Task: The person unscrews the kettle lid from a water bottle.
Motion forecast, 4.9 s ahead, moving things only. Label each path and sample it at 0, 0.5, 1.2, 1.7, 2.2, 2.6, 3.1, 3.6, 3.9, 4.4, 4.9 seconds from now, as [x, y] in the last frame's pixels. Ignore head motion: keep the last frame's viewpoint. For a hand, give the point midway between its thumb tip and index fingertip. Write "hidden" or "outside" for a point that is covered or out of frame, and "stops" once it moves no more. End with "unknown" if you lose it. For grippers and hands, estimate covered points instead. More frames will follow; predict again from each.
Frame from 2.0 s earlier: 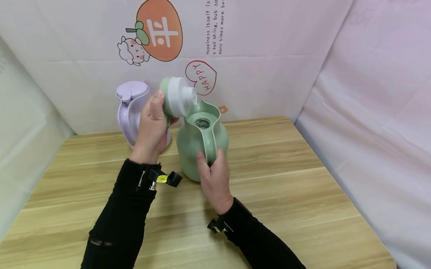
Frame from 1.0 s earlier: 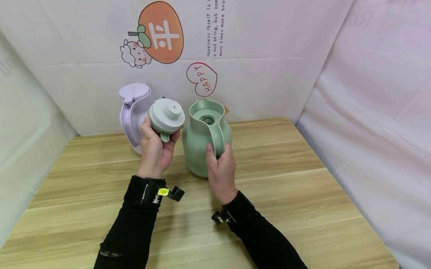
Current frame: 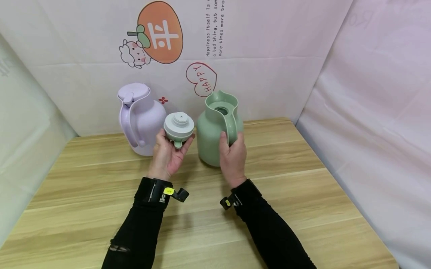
green kettle: [220, 131] [225, 127] [229, 123] [230, 122] [231, 121] stops
green and white kettle lid: [178, 127] [185, 129] [190, 129] [192, 132] [195, 137] [197, 139] stops
left hand: [175, 125] [186, 130] [194, 135] [200, 140] [204, 146] [206, 148] [207, 148] [205, 150] stops
right hand: [229, 132] [235, 128] [239, 122] stops

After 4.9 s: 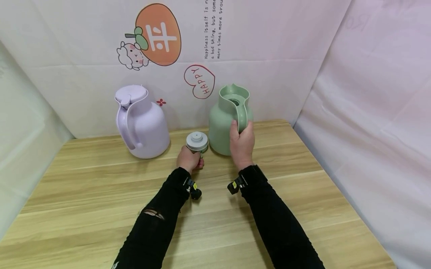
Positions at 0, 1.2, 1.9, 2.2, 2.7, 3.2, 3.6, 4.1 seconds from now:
left hand: [202, 153] [186, 142] [175, 164] [176, 167] [174, 166] [165, 160] [135, 145] [102, 126]
right hand: [240, 123] [241, 123] [207, 161] [199, 168] [197, 169] [187, 161] [180, 148] [173, 132]

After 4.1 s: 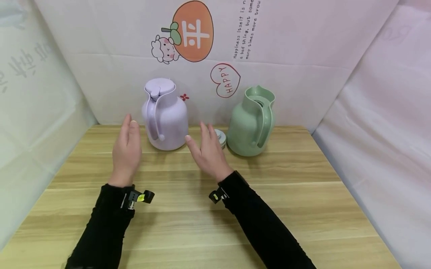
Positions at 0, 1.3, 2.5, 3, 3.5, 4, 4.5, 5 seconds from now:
purple kettle: [165, 117] [165, 117] [165, 117] [165, 117] [166, 118] [167, 120] [168, 124] [169, 127]
left hand: [135, 116] [135, 105] [149, 109] [149, 108] [149, 110] [150, 115] stops
right hand: [199, 128] [194, 106] [188, 107] [185, 107] [186, 107] [186, 110] [188, 113] [189, 116]

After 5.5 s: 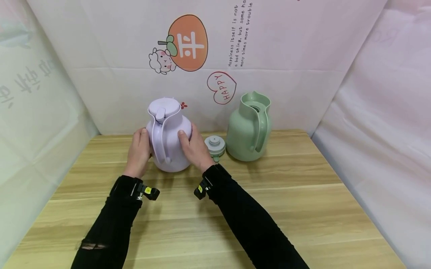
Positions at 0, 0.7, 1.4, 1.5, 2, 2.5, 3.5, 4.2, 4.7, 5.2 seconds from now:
purple kettle: [169, 136] [171, 139] [174, 144] [174, 144] [175, 146] [177, 148] [183, 154] [191, 158] [196, 160] [202, 162]
left hand: [149, 127] [151, 131] [153, 134] [153, 135] [155, 137] [157, 139] [163, 145] [171, 150] [177, 153] [184, 153]
right hand: [189, 126] [191, 129] [193, 133] [193, 133] [194, 136] [195, 139] [202, 146] [213, 150] [220, 152] [225, 154]

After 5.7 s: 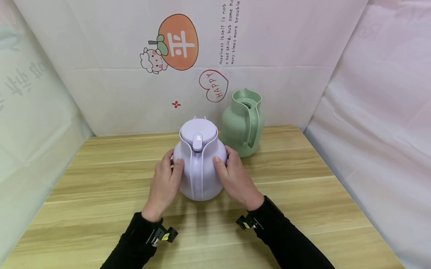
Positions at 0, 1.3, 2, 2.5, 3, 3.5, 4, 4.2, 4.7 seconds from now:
left hand: [183, 152] [190, 157] stops
right hand: [222, 151] [233, 152] [233, 151] [237, 151] [233, 159] [212, 171] [204, 175] [204, 174] [200, 176]

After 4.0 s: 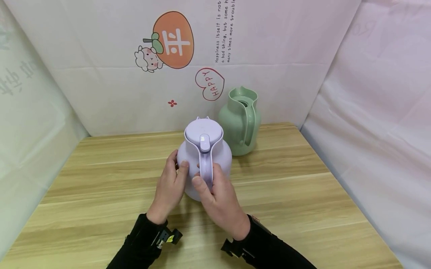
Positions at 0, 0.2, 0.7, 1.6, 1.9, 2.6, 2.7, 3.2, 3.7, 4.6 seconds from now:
left hand: [187, 154] [187, 154] [187, 154] [178, 147] [173, 134] [210, 128] [214, 130] [220, 138] [219, 140] [218, 142]

